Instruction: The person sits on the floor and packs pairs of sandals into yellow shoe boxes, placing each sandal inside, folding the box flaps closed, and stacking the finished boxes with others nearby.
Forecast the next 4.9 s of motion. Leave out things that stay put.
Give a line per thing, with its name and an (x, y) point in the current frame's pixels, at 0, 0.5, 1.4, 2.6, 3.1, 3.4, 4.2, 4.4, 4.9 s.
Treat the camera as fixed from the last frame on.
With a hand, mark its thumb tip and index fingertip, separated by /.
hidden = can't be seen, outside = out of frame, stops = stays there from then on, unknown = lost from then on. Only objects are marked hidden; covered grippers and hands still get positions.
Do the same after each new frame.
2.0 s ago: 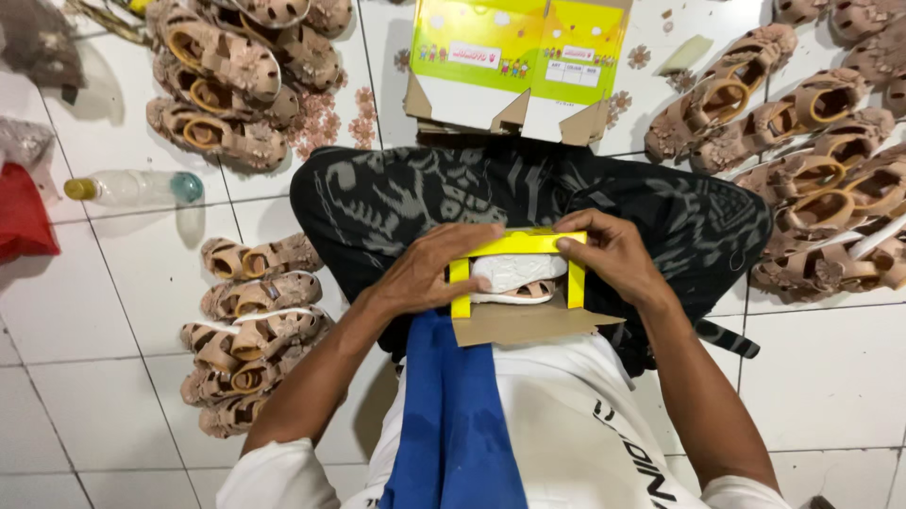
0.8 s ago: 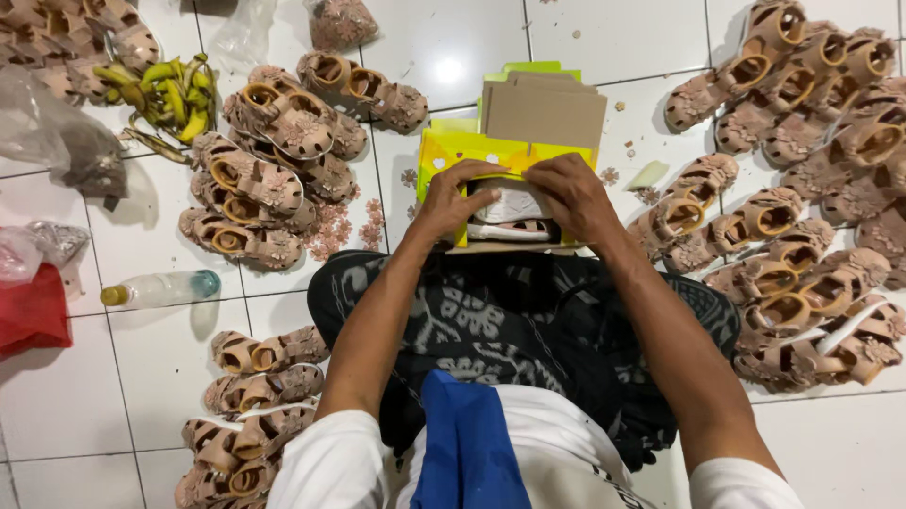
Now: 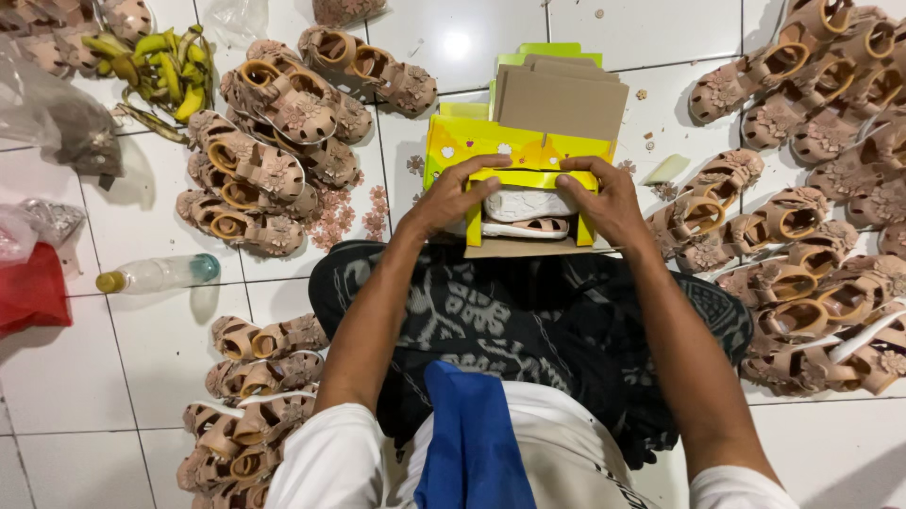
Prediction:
yellow-green shoe box: (529, 212) (534, 226) (535, 215) (531, 226) (531, 225) (528, 220) (535, 233) (553, 231) (548, 204)
left hand: (494, 182)/(506, 162) (493, 209)/(502, 167) (496, 183)/(507, 178) (512, 210)/(514, 199) (510, 197)/(509, 187) (516, 190)/(508, 182) (531, 219)/(512, 196) (532, 219)/(525, 198) (525, 186)/(534, 172)
right hand: (557, 181)/(561, 165) (562, 190)/(569, 175) (574, 227)/(577, 213) (565, 208)/(565, 201) (556, 197)/(557, 190) (557, 188)/(566, 180) (545, 253)/(544, 242) (575, 244)/(581, 224) (602, 194)/(591, 180)

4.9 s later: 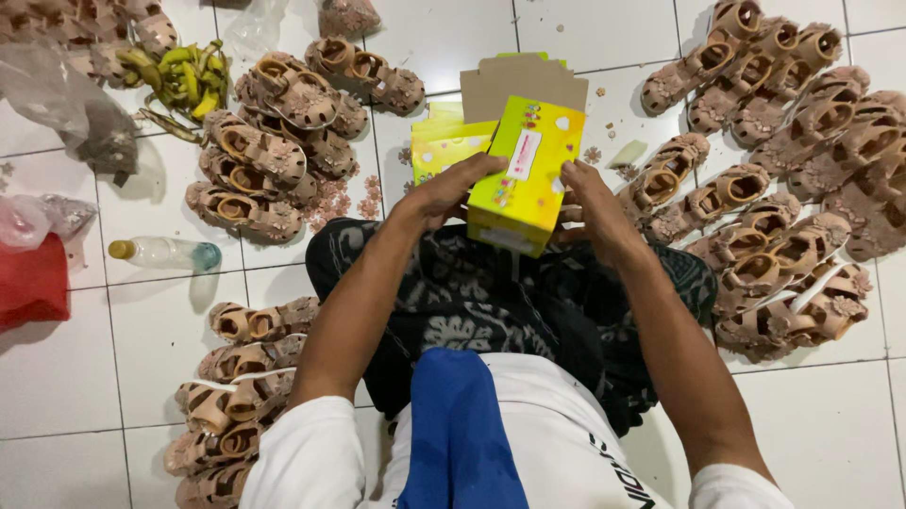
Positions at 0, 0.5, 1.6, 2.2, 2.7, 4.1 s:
yellow-green shoe box: (524, 173) (508, 243) outside stops
yellow-green shoe box: (474, 141) (474, 141) (487, 189) (497, 157) (579, 132) (515, 153)
left hand: (504, 162)/(513, 160) (451, 166)/(467, 169) (418, 221)/(405, 217) (427, 197)/(419, 190) (494, 221)/(460, 184) (471, 169)/(454, 132)
right hand: (572, 169)/(564, 168) (556, 230)/(540, 208) (595, 145)/(595, 143) (567, 210)/(593, 198) (574, 199)/(578, 207) (538, 127)/(506, 104)

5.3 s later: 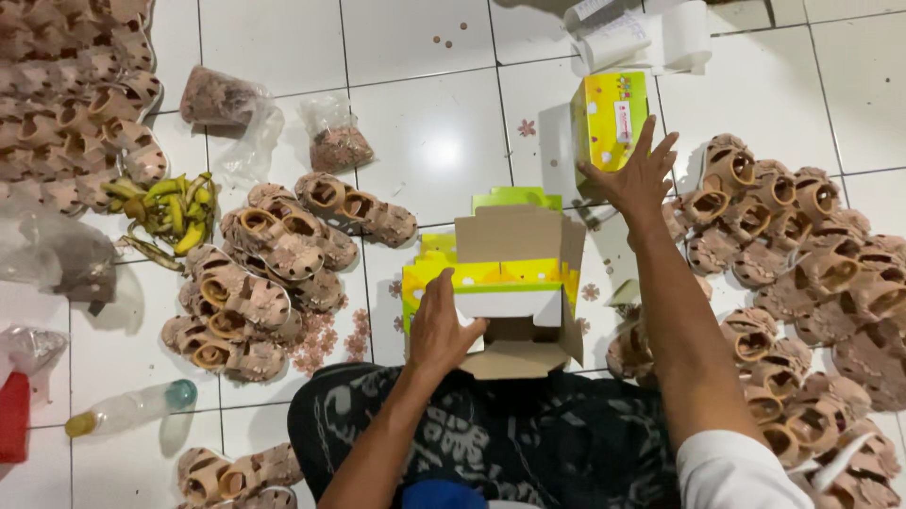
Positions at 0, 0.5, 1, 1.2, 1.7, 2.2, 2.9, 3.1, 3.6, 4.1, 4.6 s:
yellow-green shoe box: (612, 130) (548, 116) (544, 157) stops
left hand: (483, 319)/(448, 268) (484, 326)/(449, 276) (485, 310)/(454, 260) (491, 306)/(454, 258) (497, 303)/(445, 249) (507, 311)/(447, 251) (507, 313)/(459, 259) (507, 316)/(457, 258) (488, 314)/(456, 262) (499, 332)/(458, 277) (511, 343)/(452, 277)
right hand: (578, 168)/(654, 116) (523, 172)/(565, 123) (578, 319)/(579, 275) (549, 309)/(570, 251) (523, 304)/(570, 245) (528, 330)/(582, 245) (532, 322)/(570, 267) (533, 319)/(569, 272) (545, 339)/(572, 294) (537, 328)/(562, 294) (559, 313)/(565, 298)

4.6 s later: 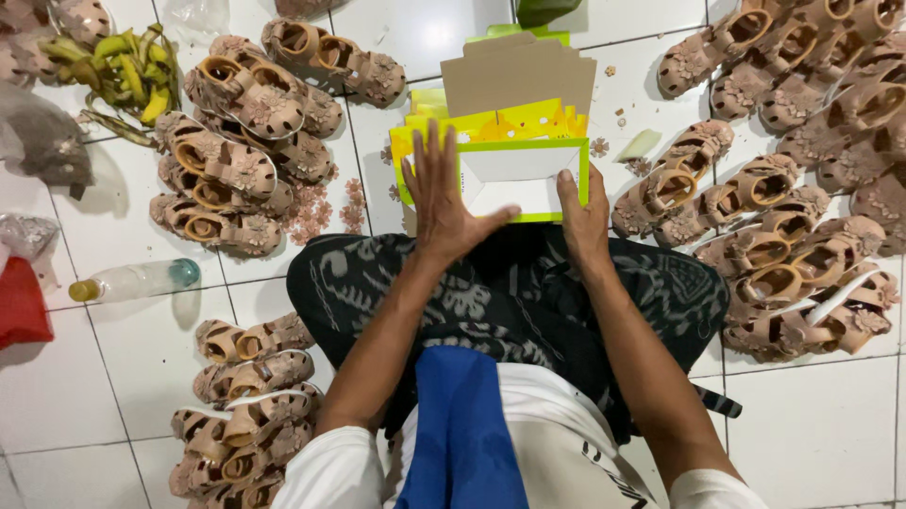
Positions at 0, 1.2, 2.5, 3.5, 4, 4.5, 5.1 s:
yellow-green shoe box: (521, 175) (602, 212) (510, 131) stops
pink flower sandal: (246, 98) (246, 98) (256, 94) (497, 256) (514, 244) (520, 272) (495, 129)
pink flower sandal: hidden hidden hidden (302, 133) (326, 167) (490, 339) (460, 210)
left hand: (512, 209)/(447, 135) (569, 242)/(551, 170) (309, 79)/(272, 51) (286, 97)/(243, 61) (336, 227)/(334, 227) (468, 293)/(500, 278) (496, 222)/(473, 149)
right hand: (563, 176)/(571, 162) (657, 254)/(587, 192) (580, 202)/(583, 177) (525, 259)/(518, 239) (541, 251)/(523, 223) (536, 271)/(528, 260) (528, 131)/(522, 112)

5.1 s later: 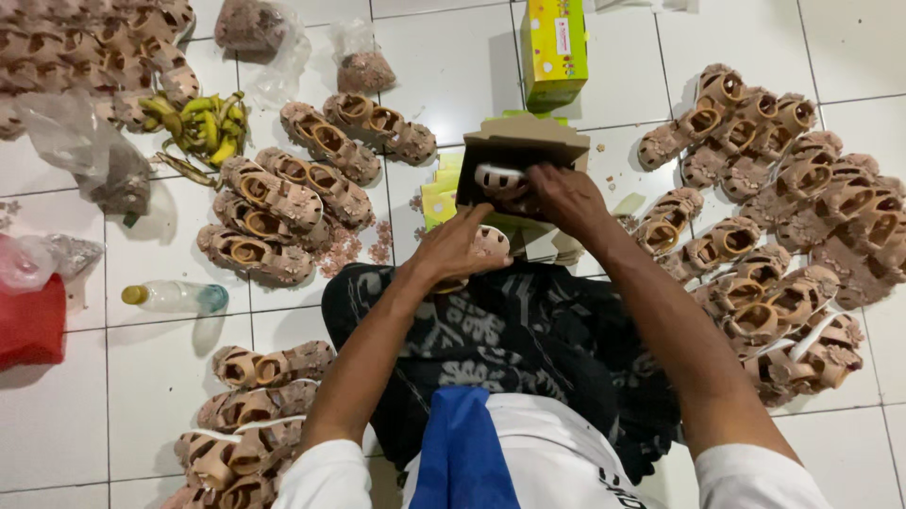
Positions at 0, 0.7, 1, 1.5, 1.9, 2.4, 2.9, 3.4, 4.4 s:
yellow-green shoe box: (521, 173) (521, 173) (521, 173) (521, 173) (521, 173) (534, 183) stops
pink flower sandal: (474, 254) (485, 264) (498, 262) (555, 263) (548, 294) (561, 203) (523, 198) stops
left hand: (508, 265)/(487, 204) (523, 269)/(500, 207) (503, 220)/(507, 217) (507, 247)/(527, 243) (537, 273)/(536, 264) (502, 233)/(488, 203) (504, 241)/(497, 216) (515, 251)/(506, 217) (514, 223)/(498, 200)
right hand: (535, 191)/(531, 175) (543, 196)/(545, 196) (538, 267)/(540, 237) (542, 304)/(558, 261) (552, 319)/(561, 272) (564, 254)/(573, 194) (542, 228)/(529, 189) (532, 226)/(528, 188) (565, 166)/(577, 171)

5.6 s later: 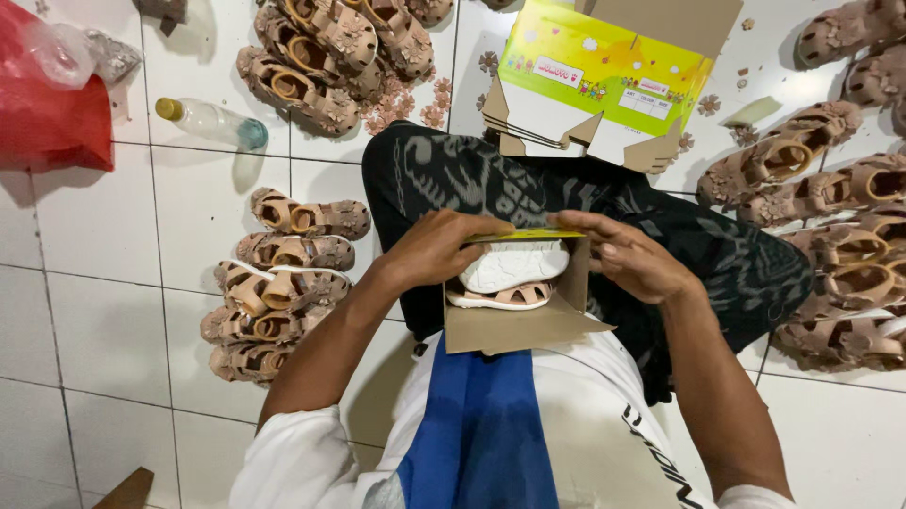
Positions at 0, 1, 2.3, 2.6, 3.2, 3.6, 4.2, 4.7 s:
yellow-green shoe box: (518, 286) (565, 224) (595, 156) (596, 150) (601, 151) (606, 145) (609, 108) (610, 129)
pink flower sandal: (503, 296) (549, 233) (589, 171) (590, 166) (594, 170) (596, 160) hidden hidden
pink flower sandal: (515, 266) (567, 200) (595, 146) (598, 143) (602, 145) (604, 142) hidden hidden
left hand: (486, 249)/(508, 229) (515, 192)/(530, 152) (564, 107)/(571, 99) (564, 109)/(569, 98) (567, 111)/(570, 98) (566, 112)/(570, 103) (549, 47)/(568, 48) (596, 114)/(599, 83)
right hand: (585, 257)/(558, 223) (629, 190)/(621, 168) (641, 128)/(644, 112) (666, 114)/(666, 103) (682, 159)/(702, 106) (636, 175)/(646, 159) (643, 97)/(665, 63) (643, 119)/(654, 99)

